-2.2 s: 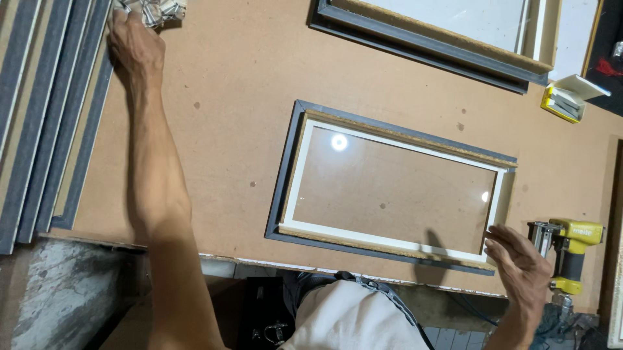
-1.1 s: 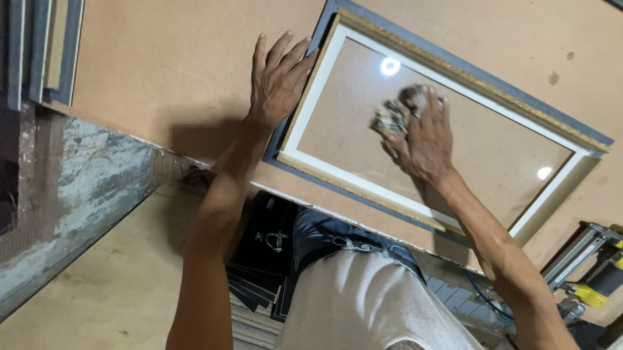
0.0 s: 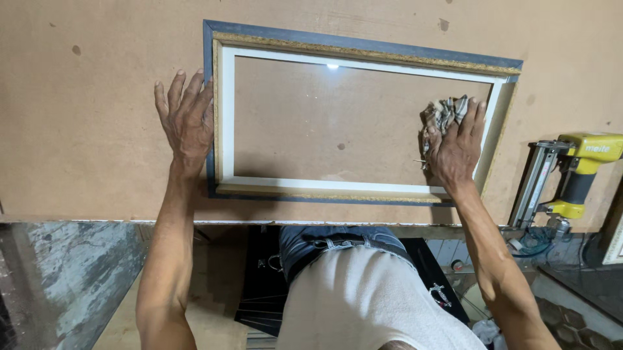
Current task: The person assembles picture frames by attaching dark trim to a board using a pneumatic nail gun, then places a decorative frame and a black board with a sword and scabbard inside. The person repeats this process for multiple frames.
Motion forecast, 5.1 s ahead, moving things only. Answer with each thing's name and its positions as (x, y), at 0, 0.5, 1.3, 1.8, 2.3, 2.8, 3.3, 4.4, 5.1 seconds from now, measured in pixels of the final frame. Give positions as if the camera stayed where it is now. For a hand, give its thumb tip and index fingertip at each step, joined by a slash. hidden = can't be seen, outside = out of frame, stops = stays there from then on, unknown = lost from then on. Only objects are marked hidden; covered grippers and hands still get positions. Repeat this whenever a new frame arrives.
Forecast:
plaid cloth rag: (448, 126) (256, 84) (413, 165) (439, 170) (332, 111) (301, 110) (48, 46) hidden hidden
black backing board with sword and scabbard: hidden hidden hidden hidden hidden hidden hidden (343, 327) (345, 313)
left hand: (214, 96)/(215, 78) (218, 101)/(218, 81) (208, 106)/(205, 90) (206, 111)/(205, 95) (208, 110)/(209, 96) (292, 143)/(290, 102) (105, 100)/(55, 55) (337, 256)/(342, 255) (326, 256)/(334, 250)
right hand: (425, 123)/(451, 97) (242, 106)/(244, 58) (393, 154)/(426, 157) (416, 163)/(451, 159) (317, 134)/(334, 90) (304, 80)/(294, 50) (438, 180)/(442, 162) (335, 335)/(338, 340) (347, 322)/(346, 320)

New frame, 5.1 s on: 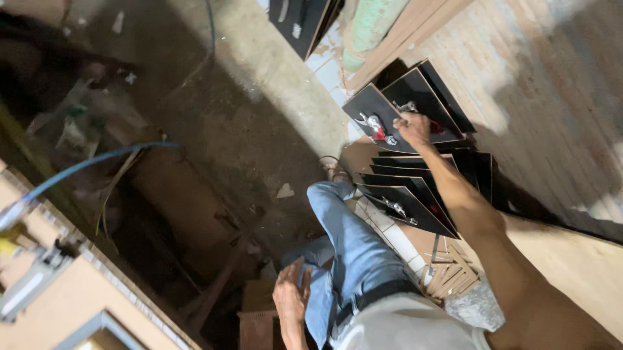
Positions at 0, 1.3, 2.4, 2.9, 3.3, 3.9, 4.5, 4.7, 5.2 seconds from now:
black backing board with sword and scabbard: (382, 124) outside outside outside outside outside outside outside outside
left hand: (308, 267)/(299, 258) outside outside outside outside outside outside outside outside
right hand: (391, 114)/(392, 112) (114, 259)/(75, 206) outside outside (41, 325)/(20, 328) (75, 307)/(43, 318) (121, 283)/(83, 301) (123, 278)/(84, 299) (127, 272)/(88, 296)

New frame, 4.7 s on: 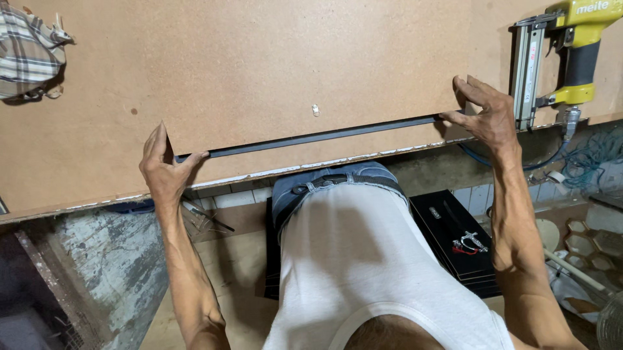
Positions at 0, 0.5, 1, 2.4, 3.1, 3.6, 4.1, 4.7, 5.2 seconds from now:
black backing board with sword and scabbard: (310, 54) (307, 58) (304, 49) (303, 54) (293, 67) stops
yellow pneumatic nail gun: (567, 56) (567, 56) (567, 56) (567, 56) (561, 61) (529, 121) (510, 128) (509, 132) (536, 51)
left hand: (207, 154)/(161, 123) (205, 153)/(164, 126) (191, 124)/(142, 91) (413, 31)/outside (456, 12)/outside (468, 8)/outside (472, 4)/outside (474, 1)/outside outside
right hand: (442, 117)/(456, 78) (442, 119)/(455, 80) (448, 74)/(454, 72) outside (558, 83)/(563, 67) (546, 149)/(544, 122) (525, 165)/(524, 120) (530, 166)/(528, 121) (567, 79)/(567, 65)

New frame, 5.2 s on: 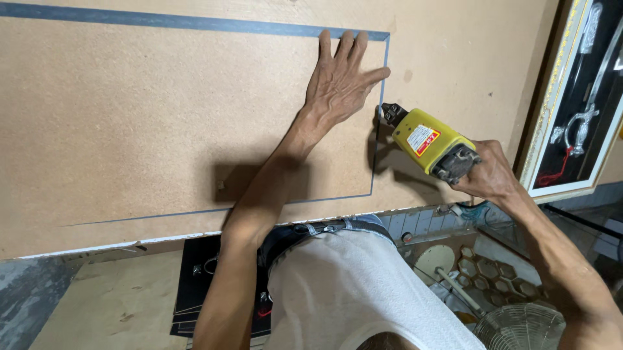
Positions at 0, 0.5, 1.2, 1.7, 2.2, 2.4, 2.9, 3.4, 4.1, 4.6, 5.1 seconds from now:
yellow pneumatic nail gun: (430, 144) (428, 133) (454, 139) (410, 98) (414, 89) (411, 90) (410, 86) (410, 84) (360, 88) (271, 66) (258, 65)
left hand: (371, 80)/(383, 70) (369, 78)/(376, 76) (376, 71)/(383, 46) (129, 42)/(105, 16) (118, 44)/(99, 30) (118, 45)/(100, 31) (119, 46)/(100, 32) (119, 46)/(100, 33) (119, 44)/(101, 29) (127, 41)/(106, 30) (133, 43)/(112, 28)
right hand: (451, 171)/(452, 159) (447, 160)/(448, 144) (447, 169)/(441, 145) (414, 114)/(415, 95) (418, 111)/(420, 93) (415, 114)/(416, 93) (415, 110)/(418, 96) (416, 111)/(419, 100) (374, 123)/(371, 97) (306, 103)/(304, 76) (296, 107)/(295, 80)

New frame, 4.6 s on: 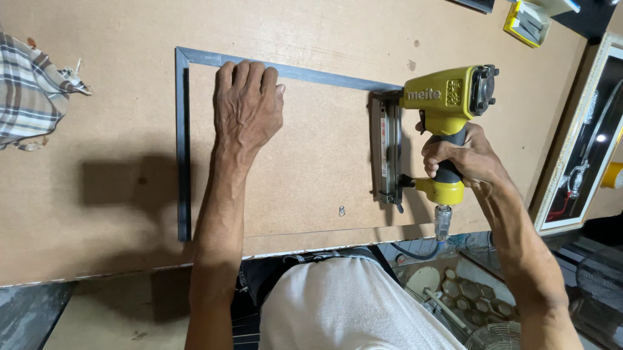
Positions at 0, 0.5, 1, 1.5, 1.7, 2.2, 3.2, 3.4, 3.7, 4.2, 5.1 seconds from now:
yellow pneumatic nail gun: (438, 131) (436, 131) (348, 102) (342, 99) (346, 105) (302, 115) (307, 160) (294, 181) (286, 184) (282, 186) (329, 219)
left hand: (283, 88)/(270, 77) (286, 89)/(274, 77) (271, 93)/(248, 56) (280, 94)/(255, 57) (278, 93)/(257, 58) (234, 137)/(210, 113) (234, 164)/(213, 143) (225, 201)/(215, 188) (224, 198)/(222, 188) (223, 195)/(215, 182) (238, 203)/(224, 188)
right hand: (428, 153)/(423, 131) (424, 156)/(420, 134) (342, 132)/(335, 106) (336, 129)/(330, 104) (341, 137)/(335, 111) (309, 152)/(290, 120) (319, 197)/(303, 161) (311, 218)/(292, 182) (301, 219)/(283, 188) (298, 218)/(280, 191) (337, 246)/(329, 233)

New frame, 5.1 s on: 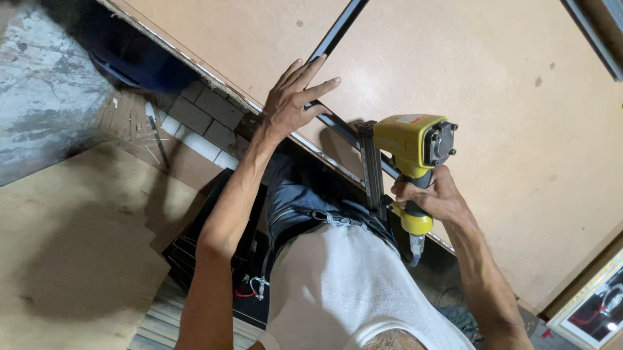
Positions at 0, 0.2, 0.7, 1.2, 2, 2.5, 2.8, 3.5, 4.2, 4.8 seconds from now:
yellow pneumatic nail gun: (407, 163) (399, 162) (393, 170) (423, 207) (432, 238) (439, 247) (469, 273) (474, 280) (517, 289) (536, 245)
left hand: (334, 111)/(347, 78) (336, 114)/(351, 82) (341, 117)/(353, 87) (340, 126)/(349, 94) (381, 168)/(395, 164) (381, 173)/(394, 161) (403, 195)/(422, 181) (425, 212)/(441, 204) (424, 205)/(441, 199) (357, 53)/(342, 9)
right hand: (400, 191)/(397, 178) (389, 191)/(392, 182) (375, 198)/(381, 177) (404, 232)/(411, 206) (412, 261)/(414, 248) (418, 270)/(420, 258) (447, 289)/(452, 278) (450, 293)/(457, 277) (499, 303)/(506, 290) (509, 208)/(521, 205)

